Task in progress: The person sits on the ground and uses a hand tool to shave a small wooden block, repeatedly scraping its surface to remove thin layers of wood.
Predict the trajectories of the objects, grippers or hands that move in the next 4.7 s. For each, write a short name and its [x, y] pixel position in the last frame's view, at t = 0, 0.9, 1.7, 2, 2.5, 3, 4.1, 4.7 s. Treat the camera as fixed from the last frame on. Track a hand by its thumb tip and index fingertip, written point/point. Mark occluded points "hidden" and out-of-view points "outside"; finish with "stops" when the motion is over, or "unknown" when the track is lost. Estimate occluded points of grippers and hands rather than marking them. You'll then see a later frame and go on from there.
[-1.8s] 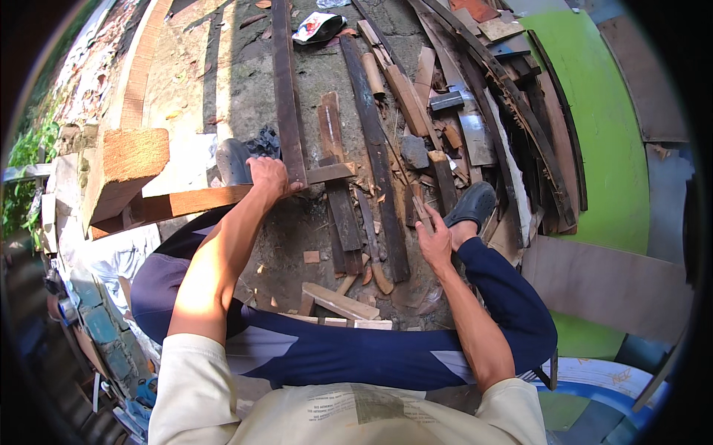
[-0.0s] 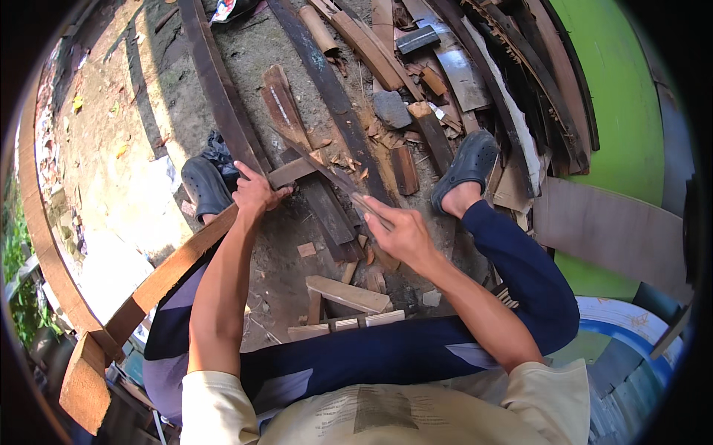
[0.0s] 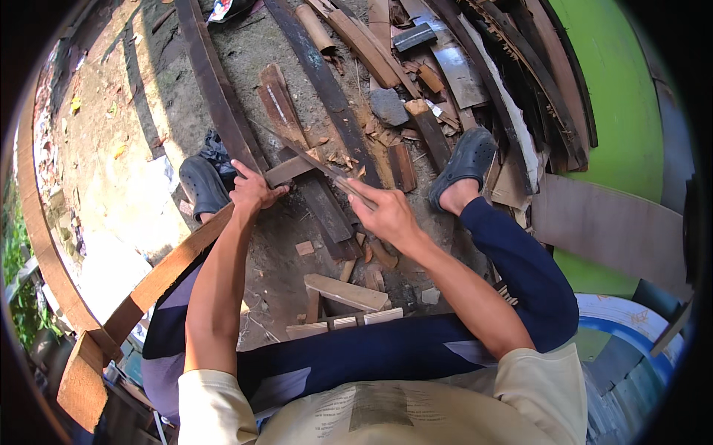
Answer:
hand saw with wooden handle: [321, 167] [328, 173] [360, 201] [323, 152] [331, 165] [348, 184] [319, 165] [307, 154]
right hand: [362, 208]/[359, 189] [366, 213]/[363, 193] [397, 240]/[396, 218] [367, 173]/[366, 162] [377, 202]/[371, 185] [392, 213]/[389, 209] [353, 189]/[357, 189] [342, 184]/[347, 183]

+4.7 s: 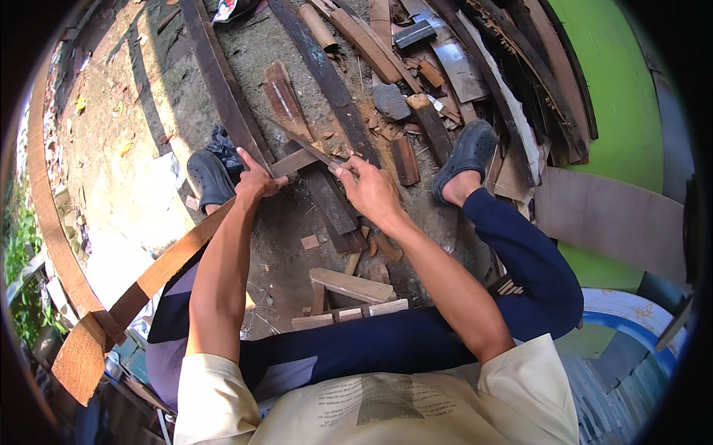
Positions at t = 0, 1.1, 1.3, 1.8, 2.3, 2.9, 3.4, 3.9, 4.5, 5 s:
hand saw with wooden handle: [312, 150] [352, 192] [311, 149] [309, 145] [309, 148] [345, 185] [358, 199] [352, 193] [320, 158] [310, 145]
right hand: [347, 179]/[352, 179] [386, 226]/[389, 222] [349, 181]/[355, 180] [340, 173]/[348, 174] [342, 177]/[350, 177] [374, 216]/[380, 214] [389, 227]/[395, 224] [380, 226]/[388, 222] [360, 194]/[368, 193] [345, 175]/[355, 177]

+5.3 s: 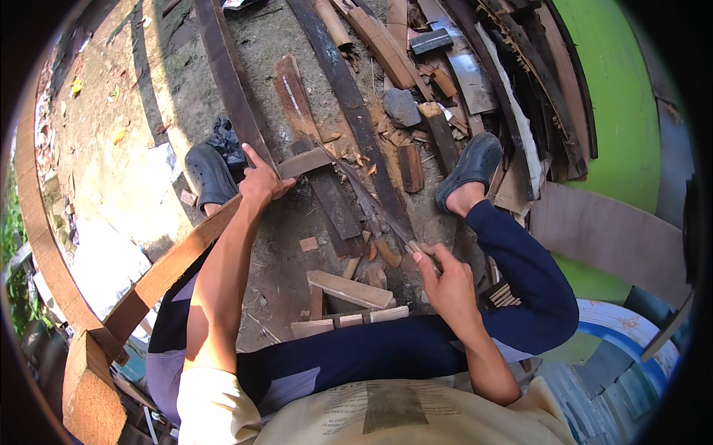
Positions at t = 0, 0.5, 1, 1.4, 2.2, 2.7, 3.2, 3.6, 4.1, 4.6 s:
hand saw with wooden handle: [381, 211] [371, 199] [360, 186] [366, 196] [342, 168] [350, 178] [323, 147] [329, 153] [328, 152] [322, 146]
right hand: [408, 241]/[413, 239] [395, 223]/[400, 223] [387, 213]/[394, 212] [393, 227]/[399, 228] [373, 212]/[382, 210] [378, 219]/[386, 217] [352, 188]/[358, 178] [355, 196]/[361, 179] [355, 194]/[352, 171] [346, 182]/[347, 165]

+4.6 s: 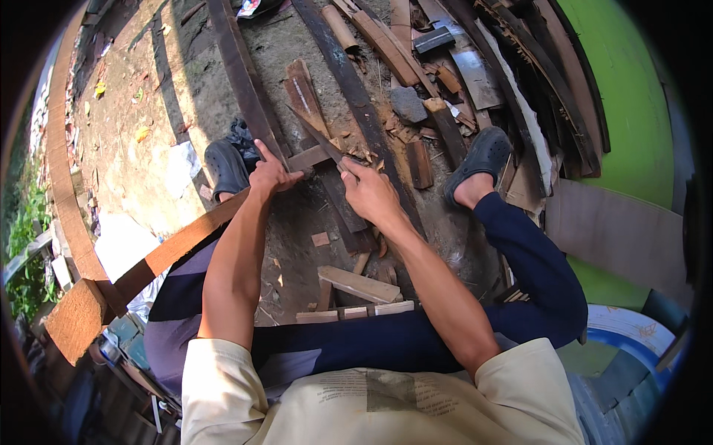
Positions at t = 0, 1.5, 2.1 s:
hand saw with wooden handle: [324, 144] [420, 201] [388, 212]
left hand: [302, 174]/[255, 140] [378, 183]/[366, 147] [312, 169]/[259, 142]
right hand: [346, 177]/[349, 161] [436, 246]/[438, 209] [422, 253]/[421, 232]

